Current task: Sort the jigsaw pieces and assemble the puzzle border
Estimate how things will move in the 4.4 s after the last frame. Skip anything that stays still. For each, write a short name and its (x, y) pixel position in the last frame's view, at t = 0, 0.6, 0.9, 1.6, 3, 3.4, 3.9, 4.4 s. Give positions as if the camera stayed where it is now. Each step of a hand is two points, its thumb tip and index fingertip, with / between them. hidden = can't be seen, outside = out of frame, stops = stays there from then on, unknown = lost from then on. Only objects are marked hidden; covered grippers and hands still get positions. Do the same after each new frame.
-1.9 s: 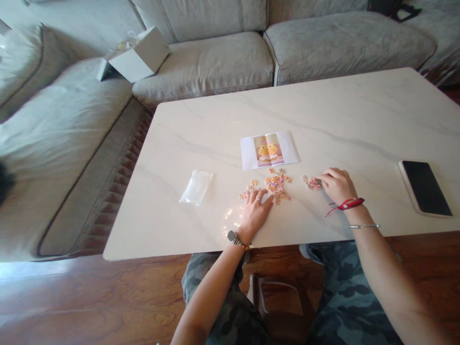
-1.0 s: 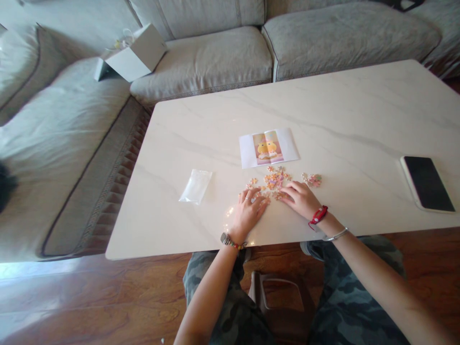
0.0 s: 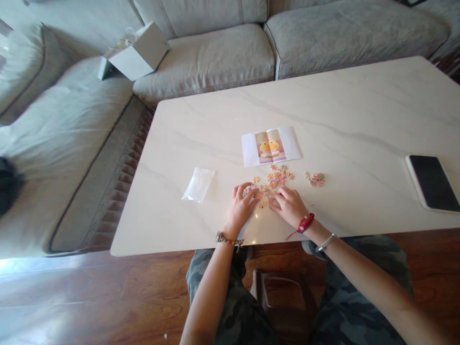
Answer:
left hand: (258, 199)/(259, 191) (247, 193)/(249, 188) (256, 197)/(257, 192) (273, 197)/(272, 194) (263, 201)/(264, 189) (258, 200)/(259, 194) (278, 210)/(281, 200) (272, 204)/(273, 195)
right hand: (272, 206)/(273, 202) (273, 203)/(274, 202) (281, 196)/(282, 196) (314, 177)/(314, 175) (312, 178)/(314, 178) (307, 181)/(305, 179) (291, 194)/(292, 194) (288, 198)/(288, 198)

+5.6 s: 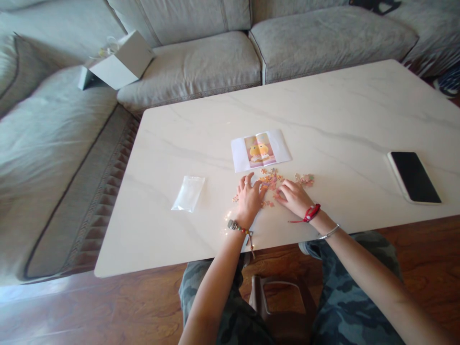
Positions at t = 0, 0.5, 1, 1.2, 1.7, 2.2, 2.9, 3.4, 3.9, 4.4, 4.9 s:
left hand: (266, 188)/(263, 184) (265, 186)/(263, 185) (263, 186)/(261, 184) (263, 186)/(262, 186) (265, 186)/(262, 184) (266, 194)/(264, 189) (242, 207)/(240, 199) (259, 193)/(257, 189) (259, 196)/(256, 189) (249, 196)/(247, 192) (254, 192)/(256, 189)
right hand: (277, 196)/(278, 195) (302, 180)/(307, 179) (302, 180)/(303, 175) (303, 180)/(305, 181) (294, 183)/(291, 183) (283, 191)/(278, 188) (273, 205)/(272, 202) (303, 181)/(305, 180) (300, 183)/(296, 181) (294, 187)/(291, 186) (293, 188)/(290, 188)

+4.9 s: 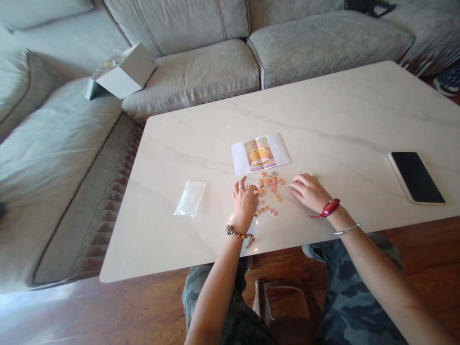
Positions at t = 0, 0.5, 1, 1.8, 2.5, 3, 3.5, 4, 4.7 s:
orange and yellow jigsaw pieces: (265, 192) (258, 196) (256, 197) (260, 195) (260, 195) (260, 195) (260, 195) (263, 191) (263, 190)
left hand: (255, 195)/(257, 193) (228, 199)/(230, 195) (226, 204)/(229, 202) (242, 213)/(245, 207) (236, 214)/(237, 210) (220, 219)/(218, 210) (219, 218)/(217, 209) (258, 189)/(257, 181) (265, 188)/(267, 188)
right hand: (294, 191)/(290, 191) (274, 197)/(272, 197) (267, 198)/(269, 194) (296, 187)/(294, 187) (279, 195)/(279, 197) (278, 194)/(278, 194) (288, 187)/(289, 186) (305, 175)/(303, 174) (273, 187)/(271, 189)

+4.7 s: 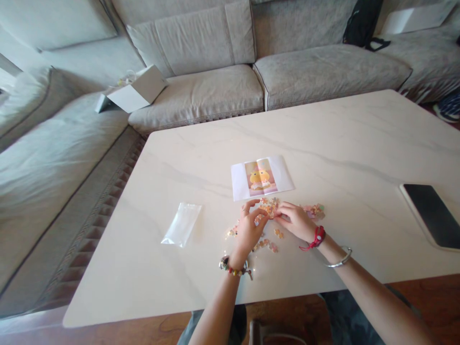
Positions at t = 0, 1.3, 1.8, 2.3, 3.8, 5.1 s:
left hand: (267, 217)/(268, 217) (258, 215)/(256, 209) (255, 219)/(252, 213) (255, 219)/(252, 213) (249, 213)/(252, 211) (250, 212)/(254, 209)
right hand: (275, 217)/(273, 220) (275, 201)/(277, 202) (279, 200)/(280, 201) (278, 204)/(281, 209) (305, 199)/(307, 201) (268, 209)/(271, 209)

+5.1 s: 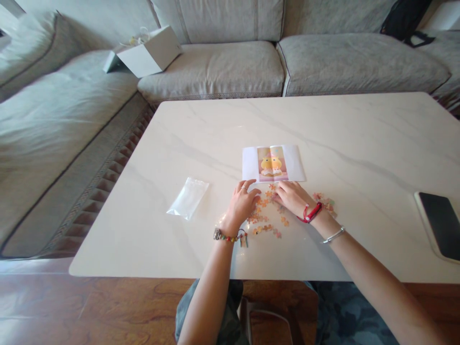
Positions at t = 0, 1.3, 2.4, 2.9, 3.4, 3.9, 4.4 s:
right hand: (276, 196)/(279, 196) (289, 198)/(289, 197) (283, 203)/(282, 203) (279, 210)/(278, 206) (283, 204)/(286, 204) (310, 197)/(308, 197) (290, 204)/(289, 202)

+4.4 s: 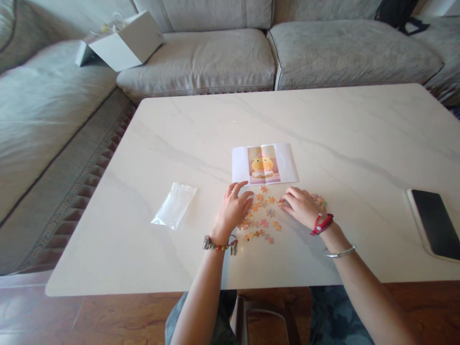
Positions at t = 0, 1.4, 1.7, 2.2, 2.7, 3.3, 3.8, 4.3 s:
orange and yellow jigsaw pieces: (259, 216) (255, 223) (253, 220) (250, 213) (252, 214) (259, 217) (254, 213) (243, 214)
pink and purple jigsaw pieces: (317, 203) (317, 203) (317, 203) (317, 203) (317, 203) (310, 205) (300, 204) (300, 204)
left hand: (250, 200)/(254, 196) (243, 235)/(245, 218) (245, 235)/(234, 215) (247, 227)/(234, 206) (250, 223)/(246, 200) (266, 222)/(264, 199) (257, 223)/(255, 203) (271, 236)/(273, 215)
right hand: (282, 207)/(282, 205) (268, 231)/(266, 216) (267, 232)/(265, 215) (258, 208)/(256, 190) (263, 227)/(262, 205) (307, 212)/(309, 194) (282, 218)/(280, 201) (291, 231)/(290, 211)

